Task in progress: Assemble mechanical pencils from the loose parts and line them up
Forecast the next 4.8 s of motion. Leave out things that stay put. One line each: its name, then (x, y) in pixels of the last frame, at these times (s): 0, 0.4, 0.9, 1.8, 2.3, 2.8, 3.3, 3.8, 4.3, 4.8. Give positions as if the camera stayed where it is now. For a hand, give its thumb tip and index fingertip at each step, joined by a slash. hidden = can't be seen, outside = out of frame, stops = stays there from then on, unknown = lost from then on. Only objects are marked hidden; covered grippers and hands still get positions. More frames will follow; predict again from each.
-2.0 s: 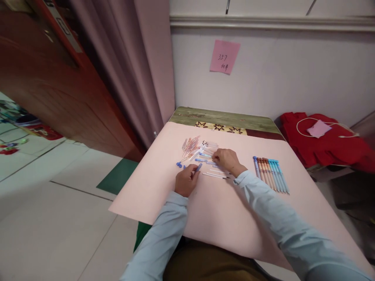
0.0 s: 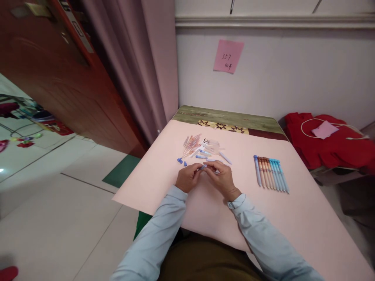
blue pencil upper barrel: (201, 169) (200, 170) (201, 169) (201, 164) (202, 164) (204, 164) (210, 158) (210, 153) (210, 153) (206, 156)
left hand: (200, 171)/(204, 168) (202, 172)/(202, 168) (201, 172)/(203, 169) (199, 169)/(199, 167) (199, 169)/(200, 167) (202, 168)/(202, 166) (214, 160)/(211, 154) (208, 147)/(205, 146) (208, 154)/(208, 148) (201, 159)/(202, 153)
right hand: (205, 168)/(204, 165) (206, 169)/(207, 168) (205, 170)/(205, 168) (206, 169)/(207, 155) (207, 168)/(210, 153) (211, 162)/(210, 162) (214, 160)/(211, 164) (219, 157)/(216, 157) (220, 155)/(219, 155) (221, 155)/(219, 156)

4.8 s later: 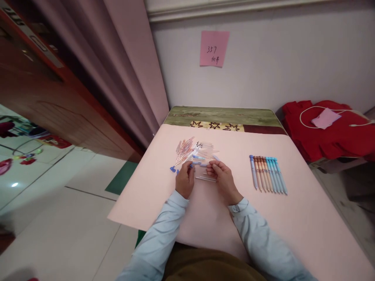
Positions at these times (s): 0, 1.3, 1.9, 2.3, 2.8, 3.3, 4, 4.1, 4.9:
blue pencil upper barrel: (197, 165) (186, 163) (185, 174) (175, 172) (183, 174) (190, 177) (188, 178) (188, 178) (195, 180)
thin translucent inner pencil part: hidden hidden hidden hidden (214, 162) (203, 171) (199, 176) stops
left hand: (193, 168)/(193, 162) (188, 163)/(184, 158) (183, 175)/(182, 173) (175, 173)/(176, 172) (179, 172)/(177, 173) (188, 177)/(187, 174) (190, 180)/(186, 176) (190, 181)/(186, 176) (198, 184)/(199, 179)
right hand: (212, 163)/(211, 164) (211, 165)/(210, 163) (203, 171)/(198, 169) (193, 171)/(193, 173) (219, 167)/(218, 166) (206, 174)/(206, 171) (205, 178)/(204, 176) (205, 178)/(204, 178) (202, 179)/(201, 180)

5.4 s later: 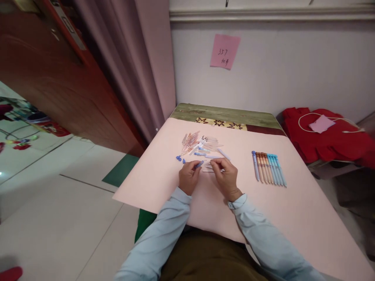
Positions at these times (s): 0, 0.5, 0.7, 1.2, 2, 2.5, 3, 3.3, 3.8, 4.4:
blue pencil upper barrel: (200, 165) (200, 168) (200, 167) (201, 167) (195, 164) (198, 166) (200, 167) (199, 165) (193, 160) (193, 163)
left hand: (200, 168)/(202, 163) (201, 169)/(203, 165) (201, 169)/(204, 166) (202, 170)/(204, 166) (196, 166)/(196, 162) (199, 168)/(202, 165) (199, 169)/(203, 165) (199, 168)/(201, 163) (195, 164)/(191, 162) (193, 164)/(193, 162)
right hand: (214, 162)/(212, 163) (211, 164)/(209, 165) (209, 165)/(208, 165) (210, 166)/(207, 165) (206, 159)/(206, 162) (210, 164)/(208, 164) (209, 166)/(205, 165) (215, 162)/(210, 156) (223, 160)/(223, 160) (217, 163)/(217, 161)

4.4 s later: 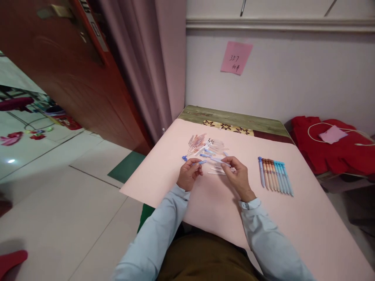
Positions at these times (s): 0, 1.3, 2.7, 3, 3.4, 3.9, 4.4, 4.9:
blue pencil upper barrel: (200, 163) (194, 161) (195, 161) (195, 161) (197, 163) (204, 155) (203, 156) (199, 162)
pale blue pencil lower barrel: (220, 162) (206, 168) (206, 169) (206, 168) (206, 171) (211, 164) (210, 166) (209, 167)
small blue pencil cap: (184, 157) (184, 157) (184, 157) (184, 157) (184, 157) (185, 157) (185, 158) (192, 160)
left hand: (200, 164)/(200, 161) (200, 164)/(198, 160) (202, 165)/(198, 158) (203, 166)/(198, 159) (204, 167)/(199, 160) (185, 157)/(182, 154) (186, 158)/(186, 158) (193, 160)/(193, 158)
right hand: (224, 164)/(223, 162) (212, 169)/(212, 173) (211, 169)/(210, 177) (208, 172)/(211, 173) (206, 172)/(210, 175) (213, 167)/(214, 170) (212, 167)/(214, 170) (213, 168)/(212, 168)

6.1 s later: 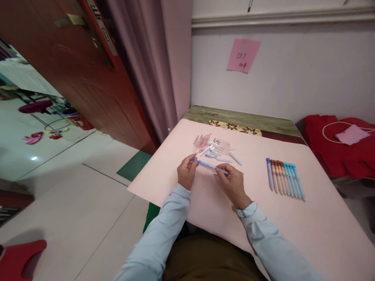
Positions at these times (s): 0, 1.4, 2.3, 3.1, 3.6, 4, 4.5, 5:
blue pencil upper barrel: (203, 163) (261, 157) (267, 165) stops
pale blue pencil lower barrel: (214, 168) (268, 165) hidden (270, 175) stops
small blue pencil cap: (196, 160) (261, 150) (266, 159) stops
blue pencil upper barrel: hidden (210, 154) (210, 154) (210, 154) (210, 154) (213, 155) (212, 162) (212, 167)
left hand: (197, 161)/(196, 155) (199, 161)/(198, 156) (199, 163)/(202, 161) (200, 163)/(200, 162) (206, 157)/(209, 155) (209, 154)/(212, 156) (210, 165)/(208, 163) (211, 170)/(209, 168)
right hand: (218, 169)/(217, 169) (267, 169)/(266, 171) (268, 173)/(269, 175) (265, 171)/(264, 173) (264, 170)/(263, 173) (267, 169)/(265, 172) (260, 169)/(259, 172) (222, 167)/(223, 163)

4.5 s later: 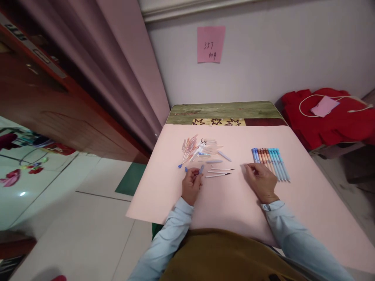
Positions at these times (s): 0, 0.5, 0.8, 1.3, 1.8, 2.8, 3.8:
blue pencil upper barrel: (202, 169) (203, 174) (205, 176) (209, 178) (191, 168) (200, 172) (203, 178)
left hand: (200, 174)/(199, 171) (202, 178)/(200, 175) (204, 180)/(204, 175) (205, 180)/(205, 177) (194, 174)/(194, 174) (199, 176)/(199, 174) (203, 180)/(205, 177)
right hand: (247, 166)/(247, 167) (212, 174)/(212, 168) (211, 177)/(210, 174) (215, 179)/(215, 178) (224, 162)/(223, 163) (217, 156)/(216, 155) (206, 177)/(209, 177)

